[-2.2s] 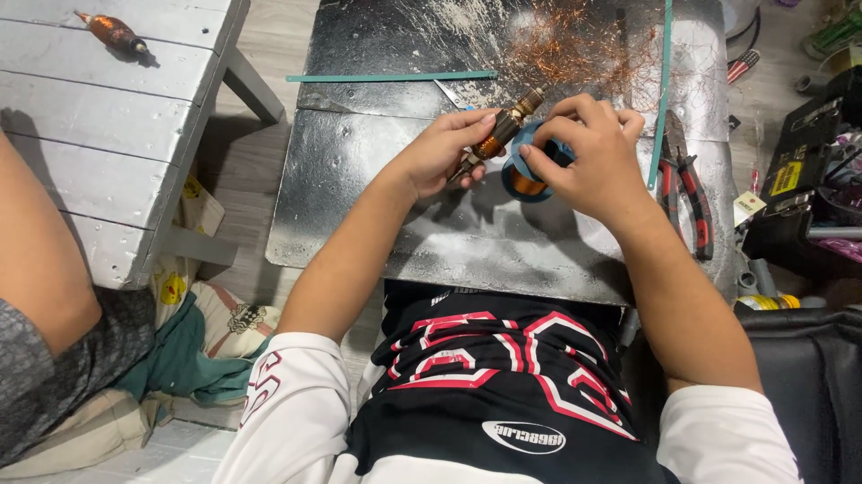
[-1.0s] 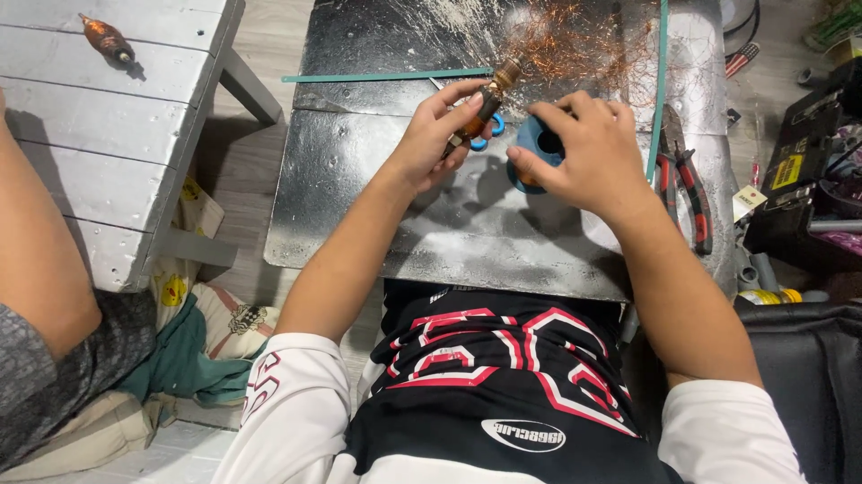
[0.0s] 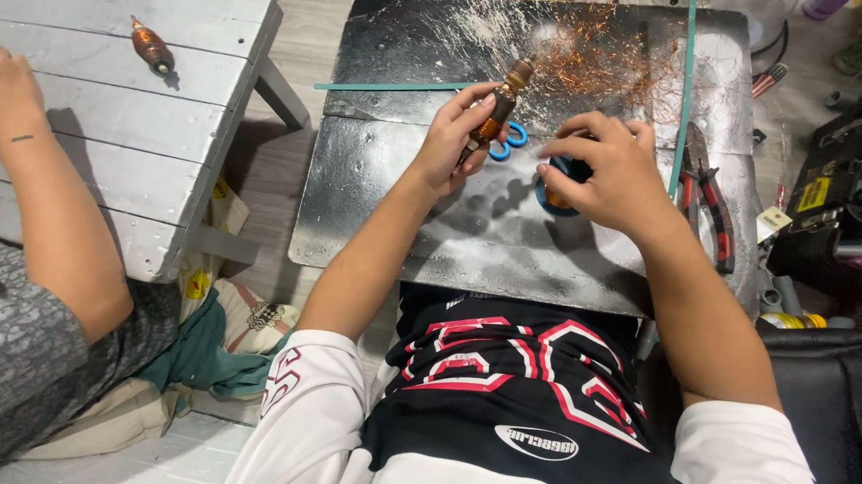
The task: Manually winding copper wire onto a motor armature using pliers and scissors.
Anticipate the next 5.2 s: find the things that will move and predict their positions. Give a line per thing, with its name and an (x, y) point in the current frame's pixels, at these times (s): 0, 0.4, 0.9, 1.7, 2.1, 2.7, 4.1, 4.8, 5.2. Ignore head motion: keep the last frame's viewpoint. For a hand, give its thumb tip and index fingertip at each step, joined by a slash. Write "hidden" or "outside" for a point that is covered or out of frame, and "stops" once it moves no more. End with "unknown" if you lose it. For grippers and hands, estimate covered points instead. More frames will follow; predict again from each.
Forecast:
copper-wound motor armature: (497, 110) (496, 111) (500, 114) (500, 114) (505, 119) (511, 132) (523, 148) stops
blue spool of copper wire: (563, 186) (573, 187) (577, 205) stops
left hand: (488, 101)/(506, 86) (487, 98)/(505, 83) (490, 97)/(512, 88) (481, 114)/(513, 93) (498, 105)/(500, 121) (503, 111)/(518, 120) (515, 122)/(533, 138) (521, 129)/(542, 129) (529, 130)/(538, 130)
right hand: (543, 171)/(542, 162) (545, 173)/(570, 150) (552, 166)/(534, 145) (552, 169)/(525, 143) (551, 171)/(525, 154) (554, 174)/(527, 158) (544, 174)/(537, 169) stops

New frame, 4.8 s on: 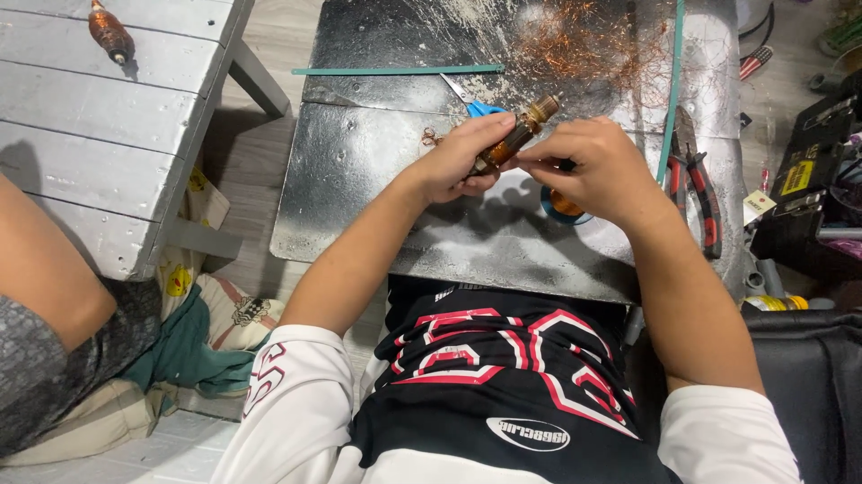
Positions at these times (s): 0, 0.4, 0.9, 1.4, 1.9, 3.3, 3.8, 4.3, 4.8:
copper-wound motor armature: (515, 137) (514, 133) (518, 134) (525, 145) (523, 148) (524, 149) (527, 154) (534, 153) (524, 146)
left hand: (507, 117)/(528, 116) (515, 118)/(524, 117) (508, 119)/(529, 118) (514, 121)/(525, 130) (516, 161)/(527, 136) (509, 140)/(527, 128) (514, 134)/(534, 110) (531, 161)/(539, 124) (526, 149)/(526, 132)
right hand: (527, 166)/(523, 159) (520, 164)/(523, 158) (528, 163)/(538, 145) (522, 167)/(554, 102) (529, 170)/(538, 123) (525, 165)/(527, 124) (528, 170)/(527, 134) (529, 168)/(535, 139) (524, 167)/(532, 124)

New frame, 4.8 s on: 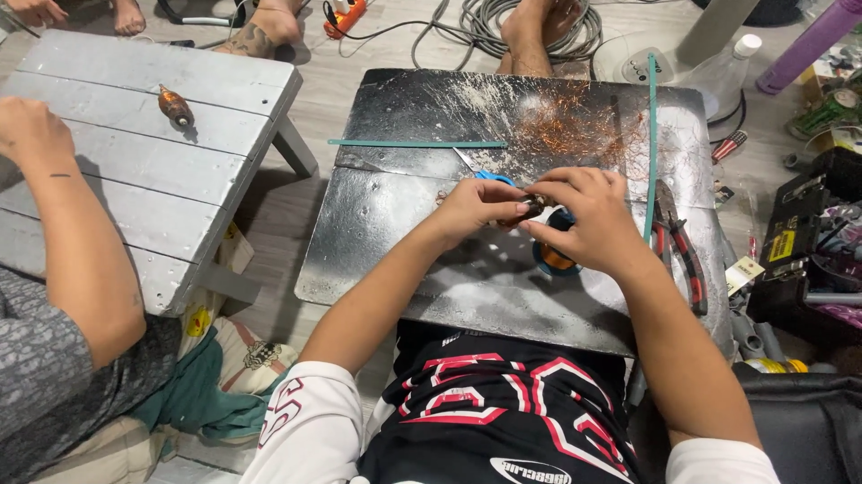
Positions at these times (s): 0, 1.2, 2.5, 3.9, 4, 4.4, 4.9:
copper-wound motor armature: (523, 208) (526, 209) (529, 207) (518, 191) (518, 192) (519, 197) (522, 199)
left hand: (524, 211)/(524, 197) (521, 203)/(518, 181) (519, 193)/(530, 180) (497, 190)/(516, 170) (496, 190)/(515, 170) (504, 190)/(516, 171) (509, 190)/(523, 178)
right hand: (522, 225)/(529, 190) (529, 225)/(531, 192) (529, 222)/(529, 185) (525, 228)/(521, 214) (526, 228)/(520, 214) (525, 224)/(526, 217) (525, 220)/(535, 219)

